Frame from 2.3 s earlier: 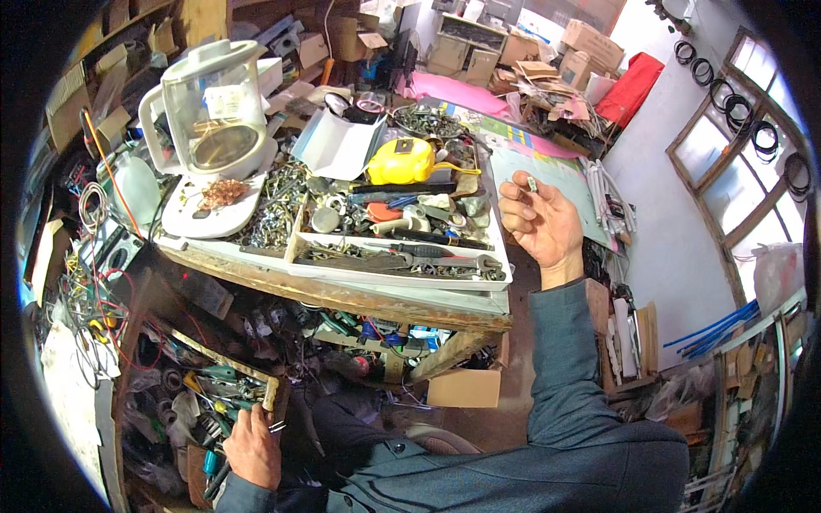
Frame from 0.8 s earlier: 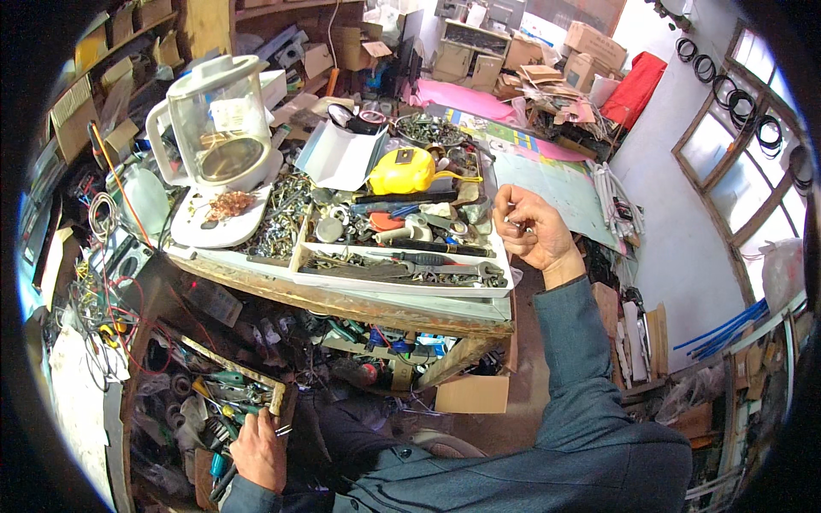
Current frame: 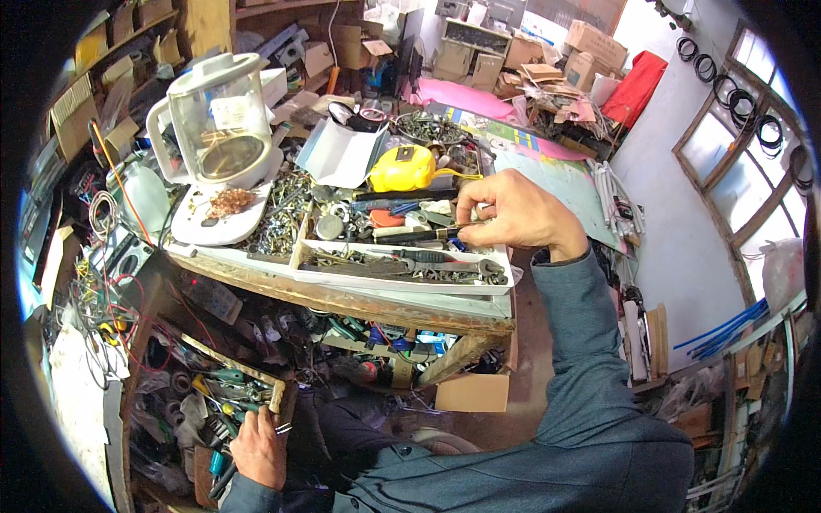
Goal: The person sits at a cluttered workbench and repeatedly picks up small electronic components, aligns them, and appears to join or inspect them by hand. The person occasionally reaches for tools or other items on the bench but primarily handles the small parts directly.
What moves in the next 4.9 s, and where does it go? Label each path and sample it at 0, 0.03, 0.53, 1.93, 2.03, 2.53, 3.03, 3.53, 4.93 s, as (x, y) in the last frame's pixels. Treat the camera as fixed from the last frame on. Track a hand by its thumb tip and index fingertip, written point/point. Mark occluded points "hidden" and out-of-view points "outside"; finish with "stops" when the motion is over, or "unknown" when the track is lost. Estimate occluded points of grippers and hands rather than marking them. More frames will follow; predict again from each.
thin metal pins: (282, 428) (282, 429) (280, 431) (279, 434) (279, 433) (280, 431) (282, 431) (289, 425) (290, 411)
right hand: (467, 235)/(469, 229) (464, 234)/(468, 229) (481, 236)/(479, 231) (478, 249)/(460, 238) (479, 249)/(459, 239) (491, 247)/(481, 240) (469, 234)/(456, 229) (461, 230)/(461, 230) (471, 230)/(461, 224)

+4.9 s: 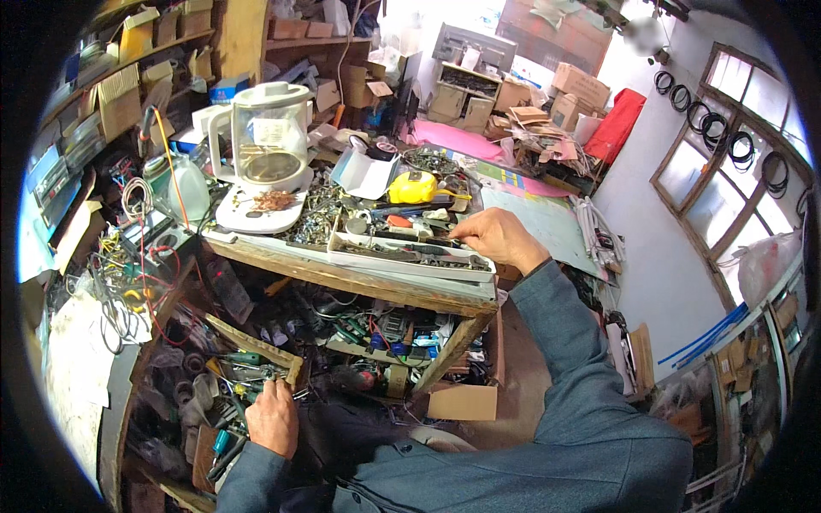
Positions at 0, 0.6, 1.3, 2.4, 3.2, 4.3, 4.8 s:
thin metal pins: (300, 394) (304, 393) (304, 391) hidden (215, 424) hidden hidden
left hand: (288, 397)/(282, 391) (293, 395)/(286, 393) (296, 396)/(286, 393) (295, 396)/(291, 391) (221, 430)/(214, 431) (213, 394)/(214, 400) (210, 413)/(210, 417)
right hand: (464, 238)/(455, 234) (460, 237)/(456, 233) (465, 236)/(469, 238) (475, 207)/(474, 213) (144, 403)/(152, 396) (109, 337)/(110, 328) (112, 357)/(110, 357)

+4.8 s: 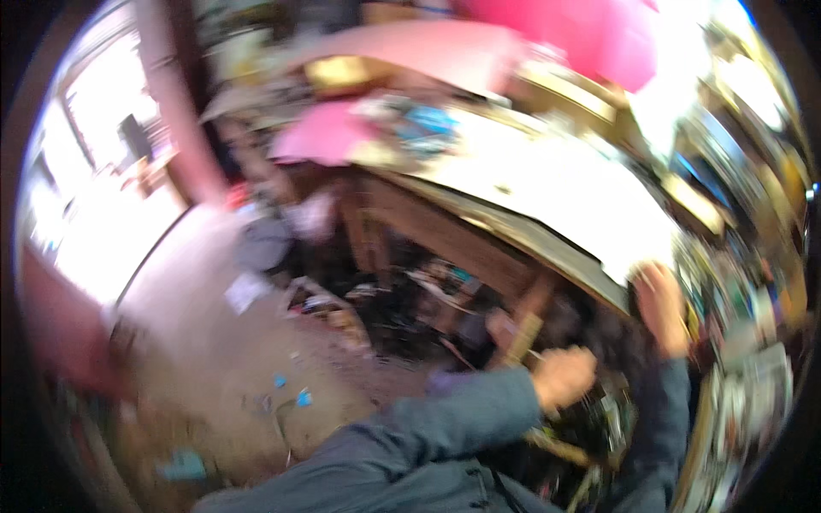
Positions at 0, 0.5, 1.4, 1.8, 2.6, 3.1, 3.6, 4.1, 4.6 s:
small white component: hidden hidden hidden hidden (596, 330) (597, 337) (601, 341) stops
left hand: (588, 380)/(580, 376) (600, 355)/(600, 349) (634, 275)/(633, 266) (632, 273)/(632, 268) (591, 337)/(593, 327) (591, 341)/(594, 333) (596, 346)/(597, 340) stops
right hand: (645, 282)/(645, 278) (646, 343)/(646, 355) (615, 340)/(605, 347) (615, 341)/(604, 346) (609, 352)/(610, 344) (608, 352)/(609, 346) (608, 351)/(610, 346) (614, 347)/(614, 347) (610, 345)/(606, 347)

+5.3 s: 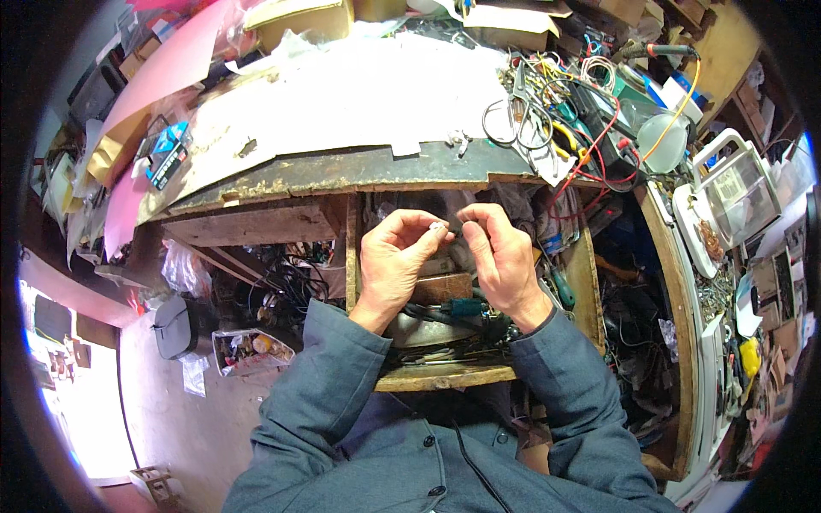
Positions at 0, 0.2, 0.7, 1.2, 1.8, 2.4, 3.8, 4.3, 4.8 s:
thin metal pins: (458, 231) (452, 230) (447, 228) (447, 230) (445, 226) (445, 226) (486, 218) (521, 201) (510, 199)
small white component: (437, 226) (438, 225) (437, 227) (439, 228) (440, 230) (438, 230) (456, 212) (493, 192) (484, 196)
left hand: (440, 230)/(439, 219) (439, 231)/(438, 221) (436, 234)/(434, 225) (435, 236)/(434, 229) (438, 238)/(438, 229) (435, 238)/(434, 229) (439, 233)/(440, 229) (456, 207)/(455, 198) (468, 139)/(472, 130)
right hand: (467, 225)/(466, 219) (455, 237)/(458, 232) (453, 239)/(459, 233) (451, 241)/(458, 237) (455, 230)/(458, 236) (454, 230)/(458, 233) (469, 219)/(470, 221) (500, 198)/(499, 205) (493, 200)/(492, 208)

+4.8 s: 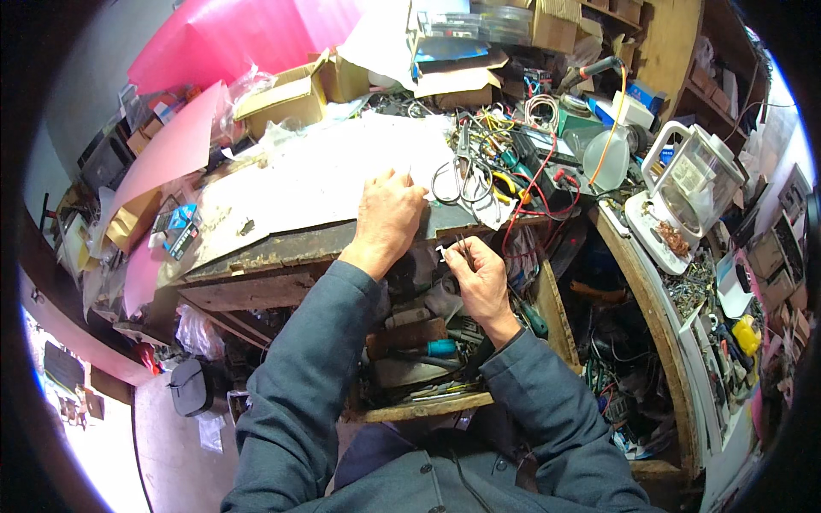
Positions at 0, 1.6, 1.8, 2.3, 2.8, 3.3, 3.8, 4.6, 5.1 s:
thin metal pins: (463, 248) (432, 283) (435, 279) (444, 268) (425, 268) (416, 276) stops
small white component: hidden hidden hidden (415, 226) (404, 271) (408, 275) (411, 276) (405, 276) (412, 278)
left hand: (421, 203)/(424, 194) (269, 288)/(264, 273) (396, 231)/(390, 223) (410, 233)/(411, 228) (395, 275)/(405, 270) (405, 280)/(408, 274) (408, 283)/(412, 275) (405, 283)/(406, 275) (413, 288)/(411, 280)
right hand: (447, 251)/(449, 258) (419, 296)/(424, 298) (421, 291)/(428, 296) (426, 276)/(428, 281) (430, 271)/(425, 274) (422, 279)/(419, 275) (424, 281)/(422, 280) (417, 284)/(415, 281) (420, 280)/(423, 277)

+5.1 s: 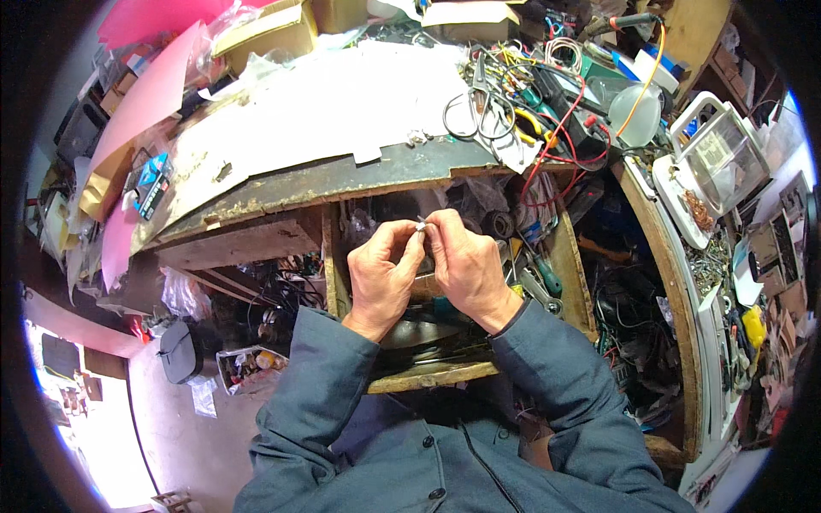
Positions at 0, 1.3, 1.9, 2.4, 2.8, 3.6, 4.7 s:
thin metal pins: (425, 223) (424, 225) (422, 227) (422, 226) (426, 218) (447, 224) (491, 190)
small white component: (419, 226) (409, 222) (411, 222) (414, 225) (418, 226) hidden (465, 188)
left hand: (421, 238)/(418, 228) (403, 227)/(407, 220) (404, 230)/(406, 218) (409, 234)/(409, 221) (411, 233)/(411, 220) (414, 235)/(416, 224) (424, 188)/(421, 181)
right hand: (430, 229)/(434, 225) (435, 231)/(430, 229) (433, 233)/(425, 224) (431, 234)/(422, 223) (431, 225)/(428, 224) (431, 229)/(431, 228) (471, 192)/(469, 198)

